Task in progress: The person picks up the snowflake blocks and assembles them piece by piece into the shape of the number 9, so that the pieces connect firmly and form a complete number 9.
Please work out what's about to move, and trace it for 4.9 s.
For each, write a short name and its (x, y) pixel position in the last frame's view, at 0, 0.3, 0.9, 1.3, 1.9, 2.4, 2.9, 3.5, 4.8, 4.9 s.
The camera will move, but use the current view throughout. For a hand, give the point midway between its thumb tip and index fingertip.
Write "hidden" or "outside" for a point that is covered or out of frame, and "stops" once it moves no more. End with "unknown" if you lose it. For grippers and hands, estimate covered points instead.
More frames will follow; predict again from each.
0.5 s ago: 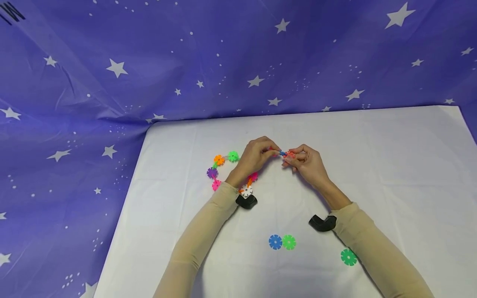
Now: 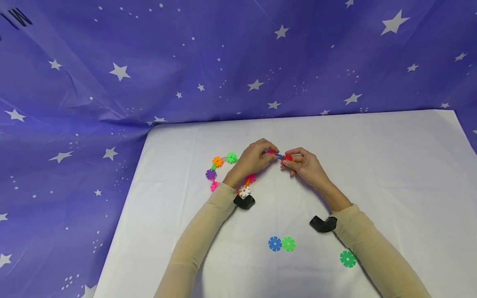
light green snowflake block: (288, 244) (288, 244) (288, 244) (288, 244) (287, 244) (290, 209) (290, 205) (295, 167) stops
blue snowflake block: (275, 243) (275, 243) (275, 243) (275, 243) (274, 247) (278, 205) stops
left hand: (277, 155) (275, 157) (274, 156) (273, 157) (274, 156) (274, 156) (277, 158) (283, 163) (286, 164) (287, 165)
right hand: (284, 158) (290, 158) (282, 231) (282, 248) (280, 250) (285, 211) (291, 206) (295, 167) stops

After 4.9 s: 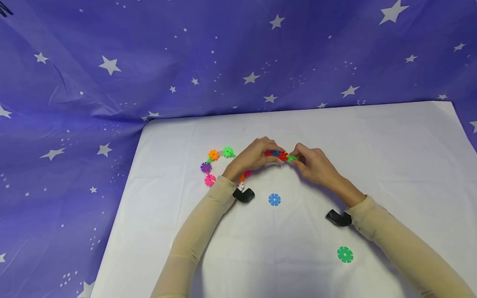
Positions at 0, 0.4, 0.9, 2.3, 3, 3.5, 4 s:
light green snowflake block: (292, 158) (291, 157) (284, 152) stops
blue snowflake block: (274, 199) (274, 199) (274, 199) (288, 192) (293, 156) (296, 154) (297, 153)
left hand: (283, 159) (283, 157) (277, 150) (279, 152) stops
right hand: (291, 162) (290, 157) (277, 197) (287, 195) (294, 155) (296, 150) (296, 151)

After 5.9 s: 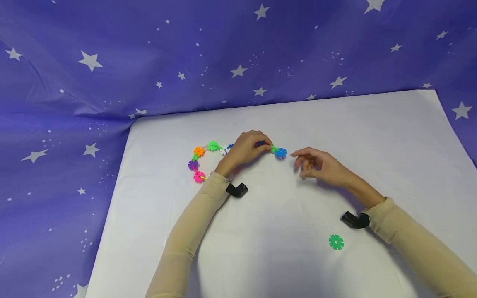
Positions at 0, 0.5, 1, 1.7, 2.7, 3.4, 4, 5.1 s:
light green snowflake block: (274, 150) (272, 149) (273, 150) (272, 150) (273, 148) (274, 146) (273, 154) (278, 170)
blue snowflake block: (280, 153) (279, 153) (279, 154) (279, 154) (279, 152) (281, 149) (279, 158) (282, 177)
dark green snowflake block: (336, 242) (336, 242) (334, 239) (303, 157) (288, 153) (289, 152) (288, 160) (289, 185)
red snowflake block: hidden hidden hidden (266, 149) (265, 148) (266, 146) (266, 150) (273, 164)
left hand: (271, 147) (269, 147) (270, 147) (277, 152) (277, 154) (279, 150) (235, 144) (204, 141)
right hand: (295, 168) (334, 242) (334, 244) (302, 164) (286, 154) (284, 154) (285, 160) (284, 171)

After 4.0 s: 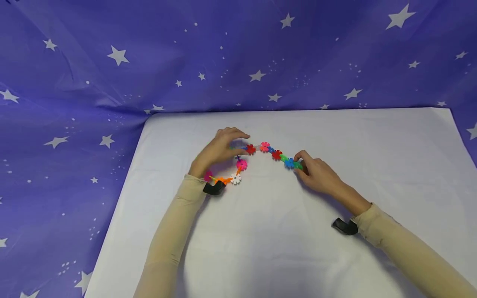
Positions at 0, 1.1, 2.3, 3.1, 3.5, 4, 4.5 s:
multicolored snowflake block assembly: (243, 161) (246, 161) (251, 165) (266, 173) (270, 176) stops
light green snowflake block: (284, 159) (288, 176) (286, 197) (280, 219) (270, 228) stops
blue snowflake block: (290, 164) (291, 183) (288, 207) (277, 228) (265, 236) stops
dark green snowflake block: (299, 166) (297, 191) (293, 217) (274, 240) (259, 248) stops
red snowflake block: (277, 155) (283, 169) (282, 190) (282, 211) (275, 220) stops
left hand: (247, 146) (217, 141) (218, 147) (238, 145) (250, 142) (255, 144) (259, 143)
right hand: (295, 167) (295, 177) (276, 182) (283, 203) (288, 189) (279, 148) (282, 146)

